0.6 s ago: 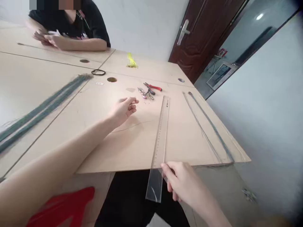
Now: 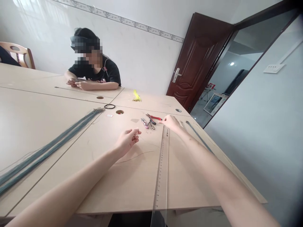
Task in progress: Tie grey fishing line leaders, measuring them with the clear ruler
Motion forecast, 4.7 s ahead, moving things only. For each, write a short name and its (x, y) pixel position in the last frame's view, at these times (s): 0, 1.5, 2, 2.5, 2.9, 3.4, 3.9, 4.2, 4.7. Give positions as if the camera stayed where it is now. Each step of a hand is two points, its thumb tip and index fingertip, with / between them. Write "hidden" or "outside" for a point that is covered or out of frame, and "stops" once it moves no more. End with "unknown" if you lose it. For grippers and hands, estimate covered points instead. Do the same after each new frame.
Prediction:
clear plastic ruler: (162, 165) (232, 198) (203, 183) (191, 183) (189, 183) (192, 184) stops
grey fishing line leader: (136, 156) (126, 160) (141, 155) (144, 153) stops
left hand: (138, 128)/(140, 130) (158, 151)/(158, 157) (167, 168)/(165, 172) (168, 168)/(168, 170) (169, 170)/(169, 169) (167, 176)/(171, 171) (166, 178)/(170, 173) stops
right hand: (161, 120)/(162, 118) (196, 200)/(190, 189) (186, 176)/(187, 170) (185, 174)/(182, 171) (182, 175)/(182, 171) (183, 176)/(185, 172) (184, 177)/(186, 174) (184, 175)/(185, 172) (182, 173)/(186, 175)

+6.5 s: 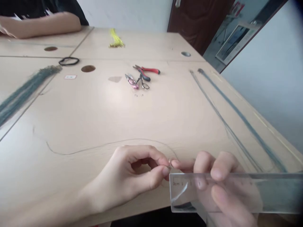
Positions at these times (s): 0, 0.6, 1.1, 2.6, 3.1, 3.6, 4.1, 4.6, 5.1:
clear plastic ruler: hidden (216, 91) (169, 89) (170, 94) stops
grey fishing line leader: (116, 143) (86, 153) (77, 157) (113, 147) (117, 146) stops
left hand: (168, 170)/(168, 176) (149, 141)/(150, 149) (147, 136)/(146, 145) (171, 169)/(172, 180) (172, 162)/(175, 183) (167, 170)/(171, 176) (174, 172)/(177, 180) (175, 175)/(179, 185) (175, 178)/(177, 183)
right hand: (214, 183)/(220, 183) (204, 116)/(210, 128) (169, 103)/(176, 108) (176, 169)/(183, 178) (177, 172)/(181, 179) (182, 164)/(179, 174) (178, 173)/(180, 180) (183, 170)/(181, 170) (182, 169)/(182, 180)

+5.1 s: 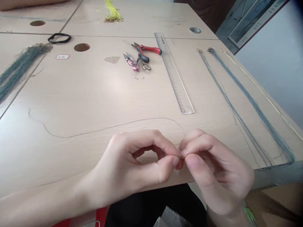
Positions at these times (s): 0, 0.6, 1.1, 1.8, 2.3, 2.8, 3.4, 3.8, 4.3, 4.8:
left hand: (176, 162)/(179, 166) (177, 162)/(181, 168) (176, 163)/(181, 168) (176, 162)/(179, 168) (176, 162)/(179, 168) (176, 163)/(179, 170) (176, 163)/(179, 170) (176, 163)/(178, 170) (175, 164)/(177, 173) (173, 164)/(176, 173)
right hand: (185, 153)/(185, 164) (182, 158)/(185, 168) (182, 156)/(185, 166) (183, 160)/(186, 169) (180, 160)/(183, 168) (181, 160)/(184, 168) (182, 161)/(185, 170) (182, 159)/(183, 168) (181, 161)/(184, 170) (182, 162)/(185, 170)

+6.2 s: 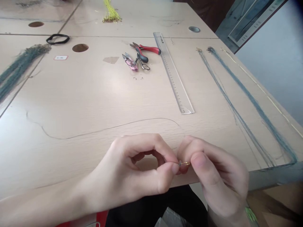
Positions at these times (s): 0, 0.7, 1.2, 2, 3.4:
right hand: (193, 157)/(190, 179) (190, 163)/(193, 183) (187, 163)/(192, 183) (191, 162)/(194, 185) (188, 160)/(184, 170)

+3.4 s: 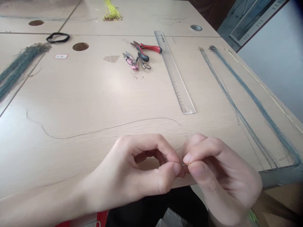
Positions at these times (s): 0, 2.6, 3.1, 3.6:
grey fishing line leader: (114, 126) (230, 97) hidden hidden
right hand: (190, 161)/(186, 172) (216, 10)/(218, 5) (191, 29)/(191, 21) (138, 69)/(139, 63)

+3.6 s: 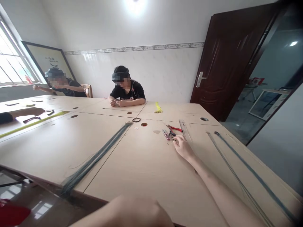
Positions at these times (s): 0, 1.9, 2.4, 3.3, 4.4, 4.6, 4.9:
left hand: outside (131, 120)/(130, 119) stops

